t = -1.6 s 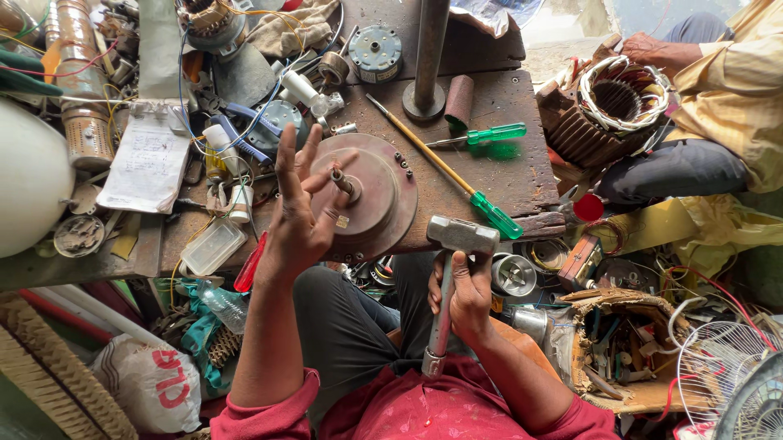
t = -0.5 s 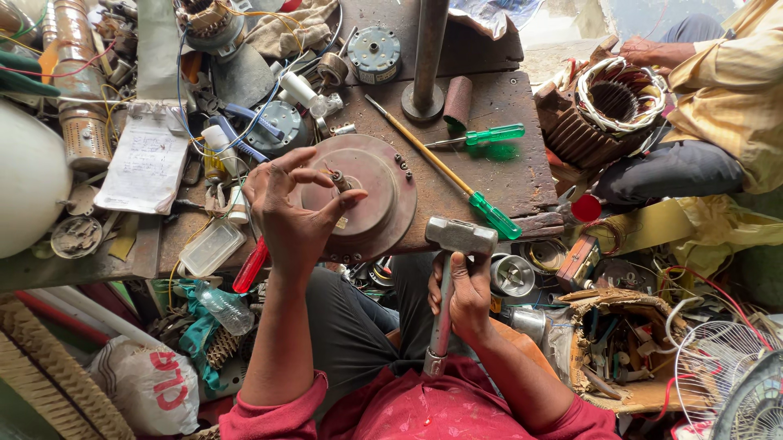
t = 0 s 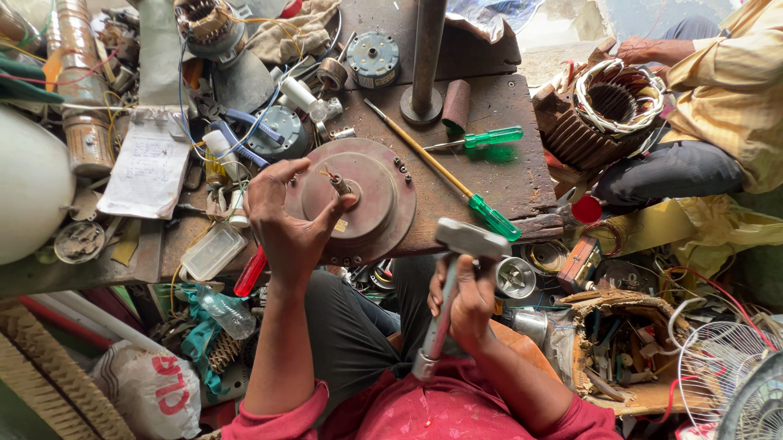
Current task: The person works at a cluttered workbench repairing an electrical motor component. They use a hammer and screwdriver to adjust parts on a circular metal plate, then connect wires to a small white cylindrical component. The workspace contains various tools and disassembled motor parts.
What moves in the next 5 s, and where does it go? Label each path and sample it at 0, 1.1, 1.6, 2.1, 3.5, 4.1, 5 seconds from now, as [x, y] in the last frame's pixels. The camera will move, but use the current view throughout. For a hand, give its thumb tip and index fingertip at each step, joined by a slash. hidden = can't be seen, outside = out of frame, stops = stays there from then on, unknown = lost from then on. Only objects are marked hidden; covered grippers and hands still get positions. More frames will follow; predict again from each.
left hand: [357, 197]/[305, 160] [351, 188]/[329, 176] [359, 195]/[298, 139] [340, 188]/[286, 128] [358, 179]/[331, 173] [361, 181]/[315, 136] [290, 145]/[294, 125]
right hand: [469, 259]/[462, 243] [476, 256]/[452, 261] [473, 257]/[459, 252] [473, 256]/[459, 250] [469, 256]/[445, 273] [468, 259]/[449, 265] [471, 266]/[455, 262]

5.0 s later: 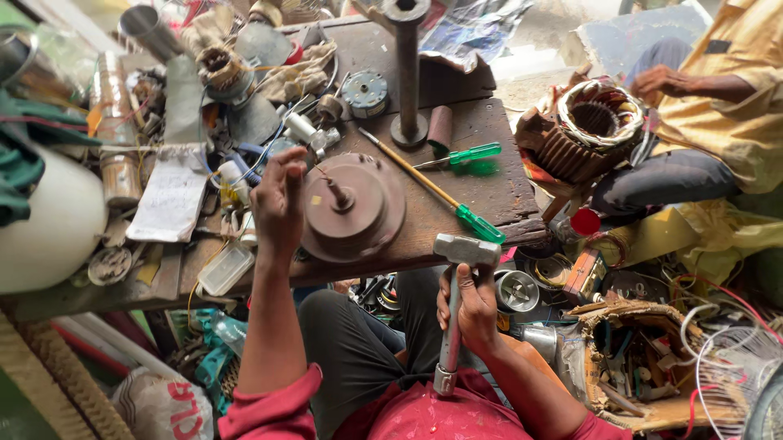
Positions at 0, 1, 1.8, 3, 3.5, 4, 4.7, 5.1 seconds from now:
steel-handled hammer: [456, 293] [434, 287] [450, 287] [501, 258] [475, 155] [466, 152] [463, 165] [466, 167]
round reddish-brown motor housing with shaft: [350, 207] [350, 207] [350, 207] [350, 207] [350, 207] [350, 207] [350, 207] [348, 222]
left hand: [297, 167]/[301, 152] [320, 169]/[327, 146] [352, 200]/[346, 171] [373, 204]/[332, 164] [357, 197]/[345, 178] [360, 209]/[347, 181] [335, 214]/[306, 189] [326, 211]/[312, 187]
right hand: [465, 267]/[452, 266] [450, 257]/[427, 284] [462, 262]/[450, 267] [514, 235]/[478, 234] [440, 175]/[416, 130] [439, 173]/[418, 137] [429, 179]/[420, 149] [358, 204]/[337, 190]

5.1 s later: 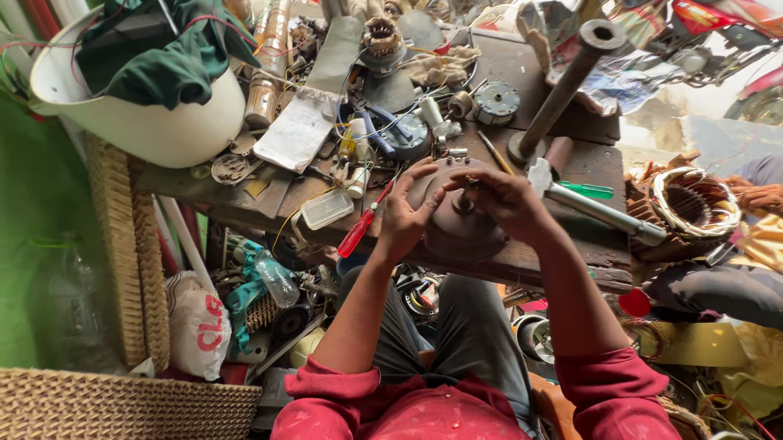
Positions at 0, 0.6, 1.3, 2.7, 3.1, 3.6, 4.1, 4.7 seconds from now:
small white cylindrical capacitor: hidden hidden hidden [338, 92] [351, 74] [434, 154] [489, 168] [497, 158]
left hand: [442, 193]/[435, 168] [435, 198]/[434, 170] [434, 197]/[436, 174] [332, 108]/[333, 76] [355, 87]/[343, 65] [409, 158]/[440, 146] [452, 182]/[461, 167] [422, 180]/[428, 173]
right hand: [470, 198]/[457, 179] [457, 206]/[463, 171] [458, 201]/[460, 185] [448, 196]/[459, 191] [446, 197]/[459, 191] [469, 192]/[492, 147] [525, 160]/[525, 156] [506, 149]/[509, 141]

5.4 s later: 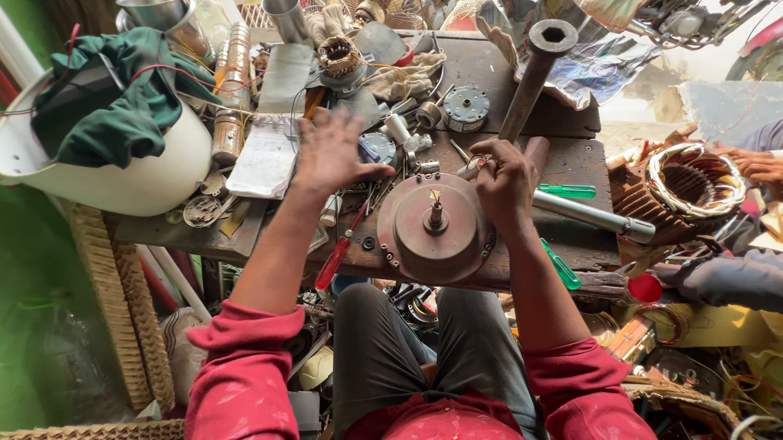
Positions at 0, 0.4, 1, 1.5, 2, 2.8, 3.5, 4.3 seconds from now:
small motor stator in a grey casing: [341, 62] [341, 62] [341, 62] [341, 62] [341, 62] [344, 56] [319, 17] outside
blue-handled pliers: [343, 154] [343, 154] [350, 147] [307, 157] [319, 155] stops
left hand: [390, 174]/[363, 120] [331, 132]/[312, 114] [366, 174]/[349, 135] [315, 160]/[289, 143] [367, 131]/[356, 83] [361, 83]/[308, 21] [353, 41]/outside [369, 68]/[359, 49]
right hand: [491, 162]/[476, 149] [487, 161]/[475, 148] [482, 159]/[472, 151] [482, 158]/[471, 151] [485, 162]/[475, 154] [483, 162]/[475, 155] [468, 129]/[488, 111] outside

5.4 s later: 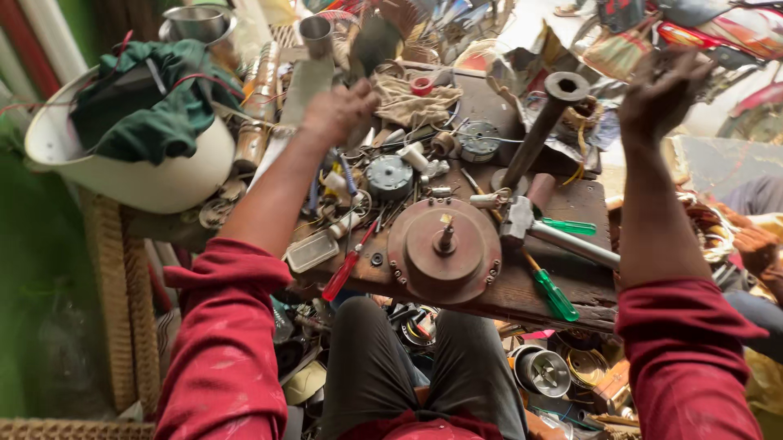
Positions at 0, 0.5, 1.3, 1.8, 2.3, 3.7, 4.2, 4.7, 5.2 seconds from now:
three-bladed metal fan blade: [345, 76] [270, 108] [264, 124] [264, 124] [264, 124] [264, 124] [264, 124] [264, 124] [273, 128]
beige cloth work glove: [414, 103] [374, 84] [395, 71] [411, 38] [376, 119] [296, 120] stops
white paper notepad: [269, 165] [269, 165] [269, 165] [269, 165] [269, 165] [269, 165] [269, 165] [272, 184] [286, 174]
white plastic cylinder: [415, 158] [415, 158] [415, 158] [415, 158] hidden [350, 171] [356, 170] [350, 172] [349, 172]
small clear plastic box: [312, 251] [312, 251] [312, 251] [312, 251] [316, 246] [319, 234] [303, 239] stops
left hand: [349, 120]/[375, 96] [285, 126]/[288, 132] [290, 200]/[285, 179] [323, 261]/[296, 217] [324, 250]/[310, 227] [342, 227]/[322, 212] [317, 217]/[300, 210] [285, 197]/[255, 187] [297, 211]/[288, 189]
right hand: [653, 52]/[668, 55] [401, 109]/[397, 88] [431, 52]/[432, 40] [418, 83]/[410, 57] [408, 133]/[404, 131] [373, 184]/[362, 179] [378, 169]/[372, 155] [369, 177]/[347, 163] [334, 190]/[293, 182]

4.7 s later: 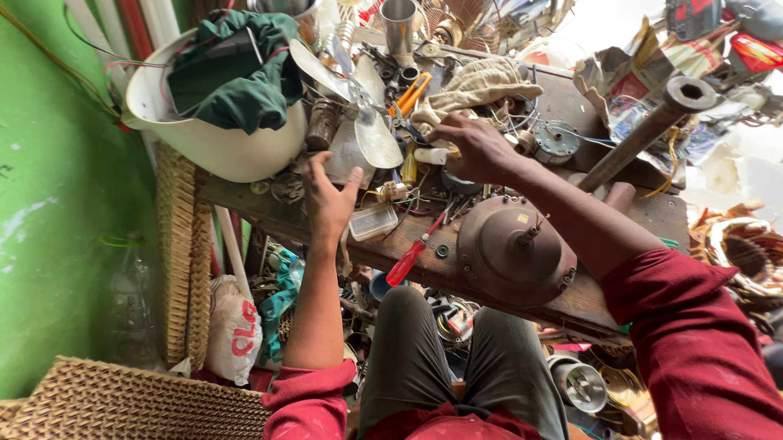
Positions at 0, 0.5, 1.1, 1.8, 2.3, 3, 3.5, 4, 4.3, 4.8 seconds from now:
three-bladed metal fan blade: [360, 98] [361, 100] [418, 32] [408, 117] [459, 169] stops
white paper notepad: [345, 156] [356, 149] [332, 57] [374, 140] stops
left hand: [360, 171]/[331, 157] [363, 187]/[357, 163] [305, 88]/[300, 86] [380, 171]/[374, 152] [427, 210]/[419, 193] [520, 312]/[507, 278] [446, 298]/[444, 288] [442, 288]/[436, 281] [495, 313]/[486, 292] outside/[521, 408]
right hand: [448, 163]/[429, 145] [408, 171]/[370, 157] [450, 55]/[458, 42] [435, 146]/[439, 132] [494, 170]/[499, 147] [567, 271]/[572, 255] [585, 259]/[590, 252] [603, 253]/[605, 251] [554, 306]/[559, 301] [513, 413]/[482, 362]

